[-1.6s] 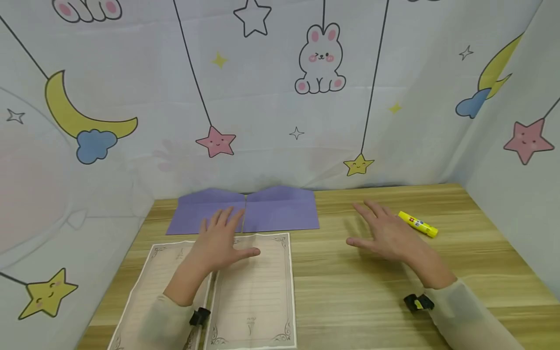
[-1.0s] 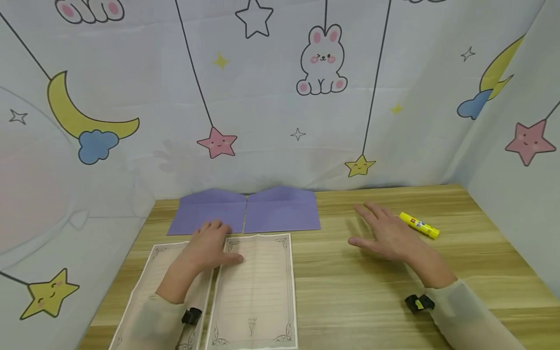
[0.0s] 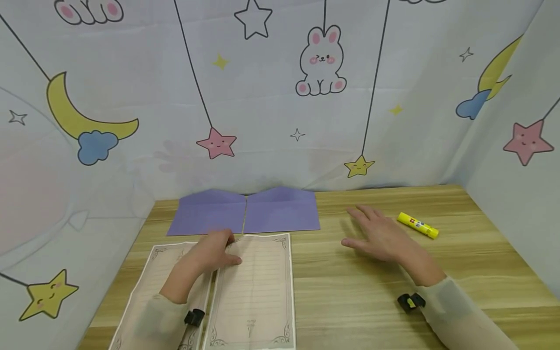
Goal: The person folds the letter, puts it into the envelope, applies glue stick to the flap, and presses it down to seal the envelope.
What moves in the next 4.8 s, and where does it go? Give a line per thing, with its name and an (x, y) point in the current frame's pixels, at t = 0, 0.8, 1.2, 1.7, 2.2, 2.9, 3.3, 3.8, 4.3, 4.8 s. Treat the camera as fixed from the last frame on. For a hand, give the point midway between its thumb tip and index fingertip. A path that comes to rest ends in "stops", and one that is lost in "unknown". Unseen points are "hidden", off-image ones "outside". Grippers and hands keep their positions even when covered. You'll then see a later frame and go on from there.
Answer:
cream lined letter paper: (253, 288) (256, 273) (278, 251) (297, 238) (309, 221) (307, 217) (308, 226) (312, 233) (320, 240) (314, 252)
left hand: (235, 251) (234, 229) (247, 213) (263, 200) (277, 205) (279, 215) (278, 216) (276, 222) (279, 242) (294, 239)
right hand: (339, 222) (335, 218) (323, 220) (318, 218) (332, 207) (325, 206) (331, 213) (333, 212) (328, 208) (314, 208)

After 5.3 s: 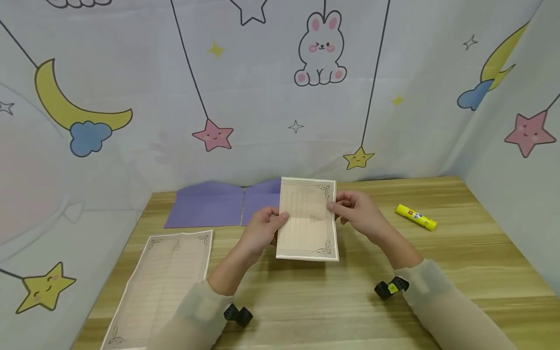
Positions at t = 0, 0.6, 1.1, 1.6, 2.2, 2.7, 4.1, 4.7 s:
right hand: (323, 204) (325, 211) (325, 217) (298, 208) (310, 211) (327, 212) (302, 203) (303, 196)

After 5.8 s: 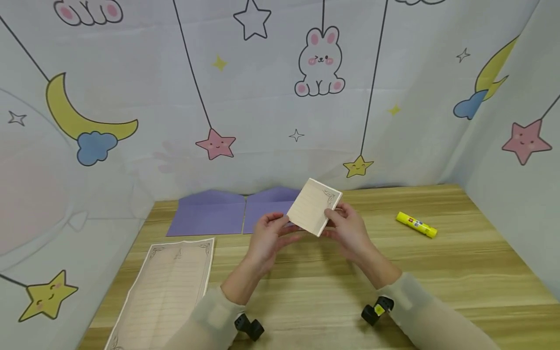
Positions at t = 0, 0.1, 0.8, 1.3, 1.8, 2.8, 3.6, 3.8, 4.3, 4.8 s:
cream lined letter paper: (314, 206) (317, 206) (344, 208) (348, 209) (348, 213) (341, 221) (337, 216) (329, 214) (325, 209) (322, 218)
purple envelope: (271, 203) (271, 203) (283, 211) (286, 218) (294, 245) (296, 258) (291, 237) (293, 232) stops
left hand: (282, 215) (276, 212) (267, 213) (270, 223) (270, 244) (260, 250) (260, 218) (257, 211) (267, 211) (271, 215)
right hand: (320, 206) (325, 204) (350, 199) (354, 201) (353, 205) (347, 213) (343, 208) (337, 208) (331, 202) (327, 211)

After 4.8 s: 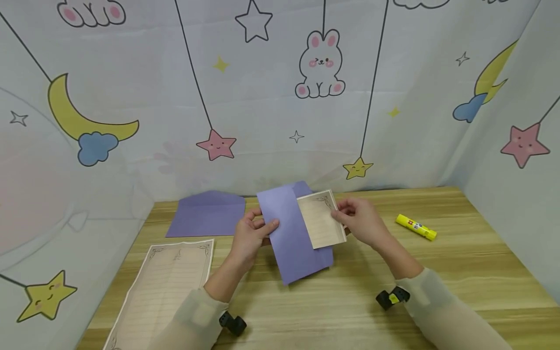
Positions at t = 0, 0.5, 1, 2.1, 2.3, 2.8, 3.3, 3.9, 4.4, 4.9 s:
cream lined letter paper: (322, 220) (321, 221) (320, 223) (324, 220) (324, 221) (328, 237) hidden hidden hidden hidden
purple envelope: (294, 233) (295, 233) (297, 233) (305, 228) (308, 227) (312, 227) (311, 228) (302, 219) (294, 208) (306, 218)
left hand: (271, 216) (272, 216) (273, 215) (277, 215) (280, 215) (282, 215) (280, 215) (271, 215) (275, 218) (259, 216)
right hand: (327, 212) (324, 213) (319, 216) (324, 213) (319, 215) (317, 216) (316, 220) (328, 208) (322, 222) (336, 220)

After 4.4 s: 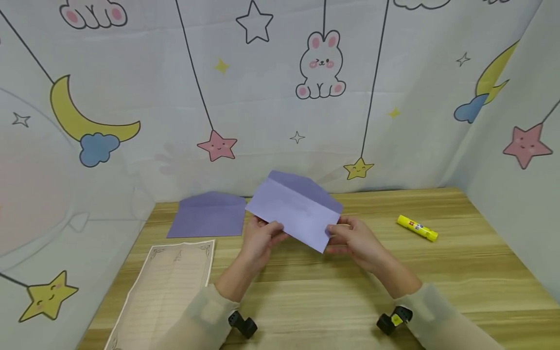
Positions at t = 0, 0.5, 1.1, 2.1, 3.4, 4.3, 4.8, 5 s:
purple envelope: (295, 209) (306, 218) (310, 227) (313, 236) stops
yellow glue stick: (419, 228) (419, 228) (419, 228) (419, 228) hidden (407, 221) (374, 215) (355, 214)
yellow glue stick cap: (403, 220) (403, 220) (403, 220) (403, 220) (403, 220) (399, 216) (370, 200) (359, 200)
left hand: (275, 218) (259, 216) (267, 228) (272, 239) (271, 223) (271, 222) (275, 220) (280, 220)
right hand: (323, 223) (336, 220) (342, 223) (343, 234) (385, 213) (394, 218) (363, 204) (350, 203)

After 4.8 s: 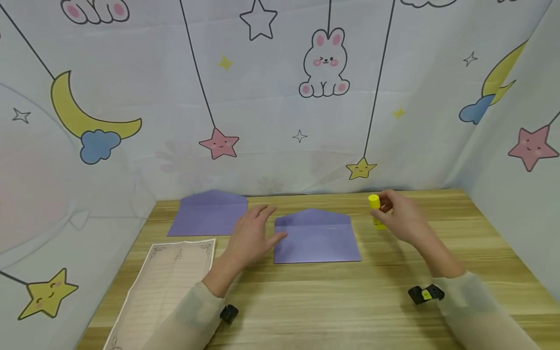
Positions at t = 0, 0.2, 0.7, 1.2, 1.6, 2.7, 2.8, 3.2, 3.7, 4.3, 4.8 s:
yellow glue stick: (377, 216) (358, 215) (316, 220) (308, 219) (307, 220) (306, 220) (306, 220) (306, 220) (305, 220) (306, 221) (295, 215)
yellow glue stick cap: (374, 201) (362, 201) (326, 208) (319, 210) (320, 212) (320, 214) (320, 214) (321, 213) (321, 216) (323, 214) (347, 204)
left hand: (276, 220) (282, 219) (303, 218) (305, 219) (303, 222) (302, 222) (302, 222) (300, 222) (301, 222) (300, 222) (294, 215)
right hand: (366, 205) (353, 204) (316, 211) (308, 212) (311, 213) (311, 215) (310, 215) (311, 212) (312, 216) (313, 216) (339, 203)

